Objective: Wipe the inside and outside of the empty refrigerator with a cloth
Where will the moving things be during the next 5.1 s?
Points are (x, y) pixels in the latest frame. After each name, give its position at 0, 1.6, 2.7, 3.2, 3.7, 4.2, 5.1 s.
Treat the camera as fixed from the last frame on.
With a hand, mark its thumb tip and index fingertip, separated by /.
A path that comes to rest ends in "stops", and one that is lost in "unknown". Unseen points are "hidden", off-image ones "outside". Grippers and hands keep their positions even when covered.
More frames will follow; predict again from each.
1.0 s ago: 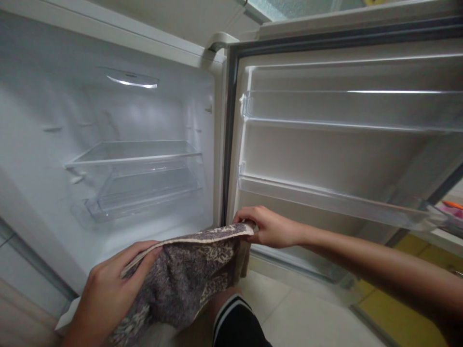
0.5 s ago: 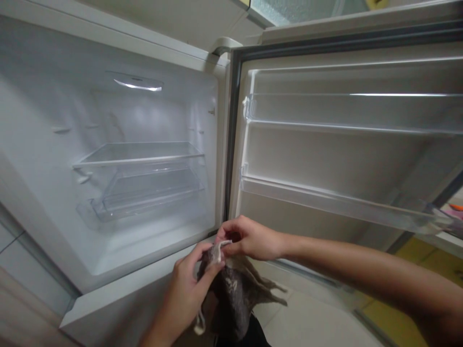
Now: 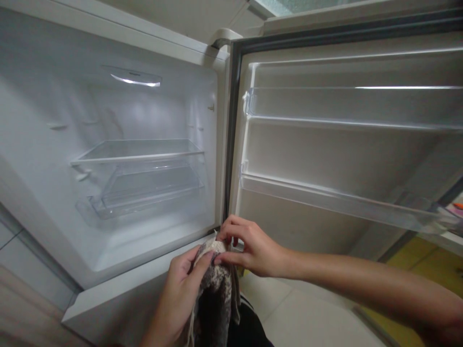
brown patterned cloth: (216, 294) (221, 280) (142, 299) (175, 312) (211, 297) (198, 303) (203, 303)
left hand: (214, 249)/(220, 249) (193, 286)/(199, 284) unknown
right hand: (214, 265)/(218, 247) (224, 230)/(230, 216) (229, 223)/(227, 224) (182, 256)/(186, 247) (203, 263)/(194, 255) (202, 267)/(194, 254) (209, 257)/(208, 259)

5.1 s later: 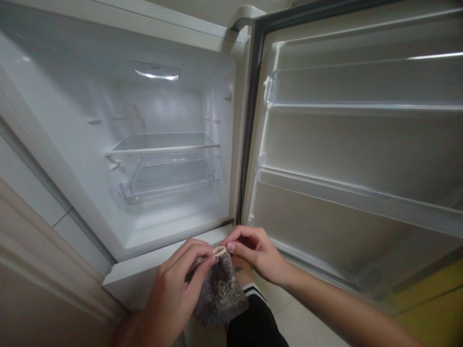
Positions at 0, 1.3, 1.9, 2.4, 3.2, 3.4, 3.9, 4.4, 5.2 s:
brown patterned cloth: (219, 289) (221, 282) (198, 272) (203, 257) (346, 169) (336, 172) (309, 169) (319, 160) (331, 173)
left hand: (212, 253)/(215, 261) (190, 270)/(182, 272) (169, 238)/(180, 232) (187, 261)/(186, 237) (312, 148)/(328, 139) (326, 176)/(306, 181) (295, 159)/(291, 165) (269, 151)/(279, 158) (288, 162)/(291, 169)
right hand: (225, 247)/(223, 249) (252, 243)/(250, 242) (207, 238)/(206, 239) (224, 258)/(224, 226) (436, 144)/(448, 124) (411, 177)/(402, 167) (329, 184)/(326, 171) (375, 156)/(370, 150) (388, 173)/(378, 179)

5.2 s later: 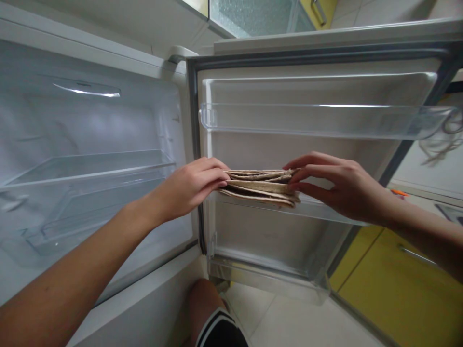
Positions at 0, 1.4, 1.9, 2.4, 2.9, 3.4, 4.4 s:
brown patterned cloth: (259, 187) (256, 187) (259, 182) (256, 188) (256, 188) (239, 185) (127, 154)
left hand: (225, 181)/(230, 187) (215, 188)/(221, 187) (232, 175)/(231, 171) (235, 171)/(239, 166) (254, 203)/(248, 184) (228, 236)/(215, 213) (237, 210)/(232, 194)
right hand: (293, 184)/(291, 188) (290, 194)/(293, 195) (290, 181)/(280, 174) (240, 179)/(244, 180) (262, 193)/(252, 186) (246, 199)/(240, 182) (178, 165)/(164, 142)

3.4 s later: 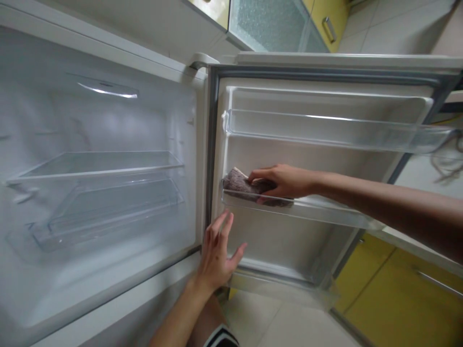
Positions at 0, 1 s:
brown patterned cloth: (252, 188) (171, 151)
left hand: (239, 238)/(231, 214) (252, 212)/(249, 196)
right hand: (259, 202)/(252, 186) (219, 163)/(200, 143)

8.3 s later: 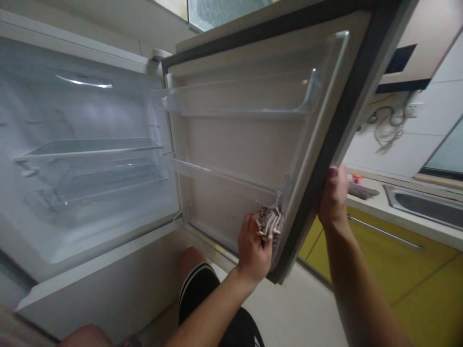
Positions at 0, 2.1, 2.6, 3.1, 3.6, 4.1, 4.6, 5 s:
brown patterned cloth: (269, 224) (299, 224) (247, 231) (209, 217) (249, 234) (225, 221) (180, 229) (167, 238)
refrigerator door with clear shelves: (242, 145) hidden (242, 149) (240, 147) (237, 145) (244, 150) (255, 141) (255, 141)
left hand: (269, 228)/(270, 219) (328, 228)/(320, 225) (247, 230)/(252, 228) (215, 215)/(209, 211) (250, 233)/(245, 229) (225, 218)/(225, 216) (165, 217)/(170, 218) (167, 233)/(167, 227)

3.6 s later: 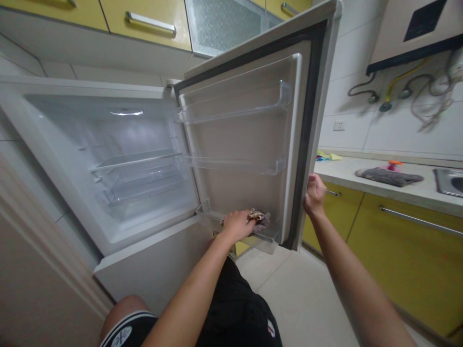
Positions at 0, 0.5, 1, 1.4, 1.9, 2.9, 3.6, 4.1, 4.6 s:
brown patterned cloth: (255, 221) (232, 210) (195, 216) (184, 223) (215, 199) (234, 214) (217, 201) (200, 192) (170, 199)
refrigerator door with clear shelves: (239, 143) (246, 146) (256, 137) stops
left hand: (255, 220)/(252, 217) (232, 208)/(233, 206) (183, 206)/(188, 209) (184, 218)/(186, 216) (212, 217)/(212, 208) (217, 220)/(216, 212) (217, 221)/(216, 213) (216, 221)/(215, 213) (185, 225)/(190, 221)
right hand: (313, 176)/(304, 184) (310, 173)/(306, 184) (286, 196)/(291, 195) (186, 232)/(187, 218) (221, 202)/(214, 197) (231, 218)/(223, 218) (219, 206)/(214, 207) (195, 199)/(190, 198) (163, 207)/(162, 210)

